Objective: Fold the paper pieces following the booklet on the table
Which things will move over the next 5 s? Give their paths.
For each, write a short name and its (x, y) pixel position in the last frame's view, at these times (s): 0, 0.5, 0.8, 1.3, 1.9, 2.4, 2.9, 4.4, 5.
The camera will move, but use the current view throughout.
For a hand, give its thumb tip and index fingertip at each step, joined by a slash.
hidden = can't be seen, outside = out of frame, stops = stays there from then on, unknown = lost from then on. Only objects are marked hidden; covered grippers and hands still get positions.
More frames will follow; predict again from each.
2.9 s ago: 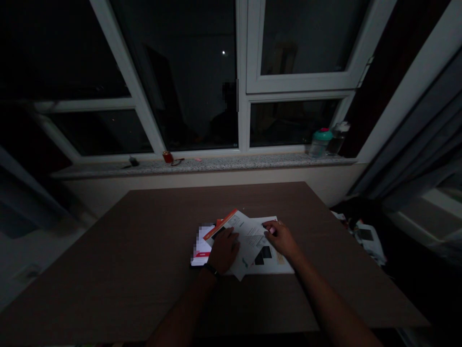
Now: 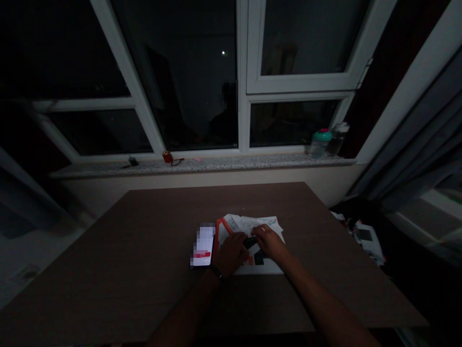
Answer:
left hand: (245, 252)/(249, 237) (246, 254)/(249, 247) (246, 255)/(250, 240) (247, 250)/(249, 240) stops
right hand: (259, 237)/(251, 234) (254, 245)/(250, 239) stops

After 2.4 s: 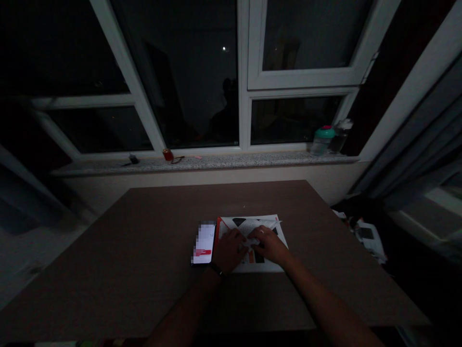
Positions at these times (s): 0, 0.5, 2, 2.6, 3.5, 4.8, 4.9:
right hand: (255, 246)/(248, 238) (254, 247)/(249, 240) (254, 245)/(248, 240) (254, 244)/(246, 236) (252, 239)/(246, 227) stops

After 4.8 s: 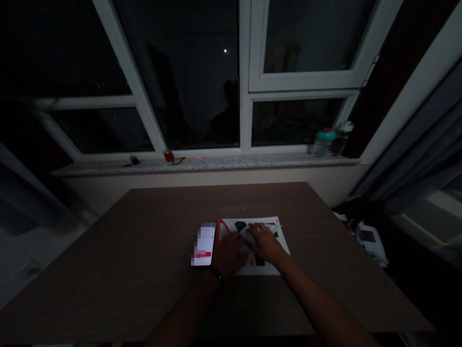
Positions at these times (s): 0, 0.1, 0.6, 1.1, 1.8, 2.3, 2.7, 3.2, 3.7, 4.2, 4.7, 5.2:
left hand: (246, 254)/(248, 244) (246, 254)/(247, 243) (247, 252)/(249, 242) (237, 244)/(239, 245) (242, 252)/(244, 252) (242, 252)/(244, 251) (243, 255)/(244, 254) (245, 256)/(245, 256) (243, 256)/(245, 256) (241, 253)/(245, 249) (242, 253)/(245, 253) (241, 253)/(243, 249)
right hand: (249, 243)/(246, 231) (249, 242)/(245, 230) (248, 241)/(246, 230) (250, 242)/(245, 231) (249, 246)/(245, 233) (248, 251)/(244, 233) (249, 251)/(245, 235) (251, 253)/(247, 237) (251, 254)/(247, 237) (250, 254)/(247, 237) (251, 255)/(247, 237) (252, 258)/(247, 236)

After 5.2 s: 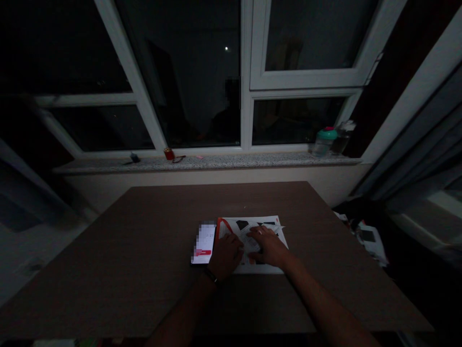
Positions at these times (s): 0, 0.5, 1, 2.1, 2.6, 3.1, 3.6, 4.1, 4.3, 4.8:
left hand: (241, 251)/(243, 247) (249, 251)/(246, 243) (250, 254)/(249, 236) (250, 254)/(249, 236) (251, 255)/(250, 236) (250, 255)/(249, 236) (249, 255)/(248, 236) (252, 258)/(249, 236) (252, 257)/(249, 234) (243, 248)/(247, 238)
right hand: (252, 257)/(247, 235) (255, 250)/(248, 235) (254, 242)/(248, 233) (259, 237)/(255, 225) (257, 239)/(249, 227) (254, 240)/(245, 226) (258, 239)/(253, 227) (256, 240)/(253, 226) (255, 239)/(253, 226) (259, 236)/(258, 231)

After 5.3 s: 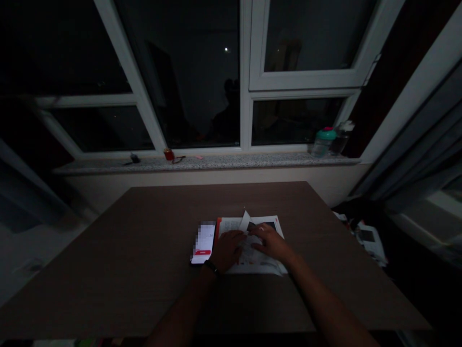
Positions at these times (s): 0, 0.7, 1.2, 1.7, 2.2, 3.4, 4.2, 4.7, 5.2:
white printed paper sheet with orange edge: (250, 246) (250, 246) (255, 239) (258, 236) stops
left hand: (239, 249)/(247, 237) (237, 247)/(240, 229) (240, 246)/(243, 235) (241, 248)/(247, 240) (242, 248)/(245, 234) stops
right hand: (254, 245)/(249, 236) (253, 248)/(247, 239) (261, 241)/(252, 236) (251, 244)/(248, 236) (252, 244)/(248, 235) (250, 247)/(245, 237) (251, 245)/(245, 236) (251, 245)/(244, 236) (264, 234)/(261, 229)

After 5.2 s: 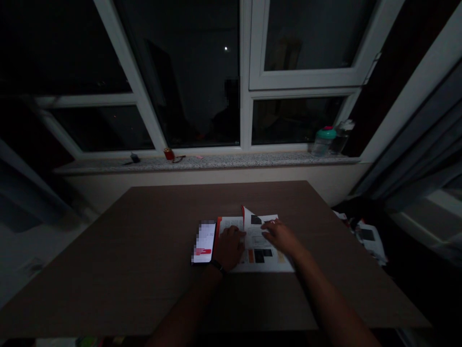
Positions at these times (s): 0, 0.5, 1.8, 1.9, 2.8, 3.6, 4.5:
white printed paper sheet with orange edge: (256, 233) (247, 238) (247, 240) (246, 240) (243, 234) (242, 232) (239, 228)
left hand: (242, 243)/(246, 234) (235, 235)/(234, 228) (243, 243)/(247, 237) (243, 243)/(248, 236) (246, 243)/(248, 233) (249, 252)/(245, 231) (251, 251)/(250, 234)
right hand: (264, 233)/(261, 229) (258, 240)/(254, 239) (257, 236)/(254, 226) (257, 239)/(254, 229) (258, 244)/(254, 233) (258, 243)/(254, 233) (256, 240)/(253, 231)

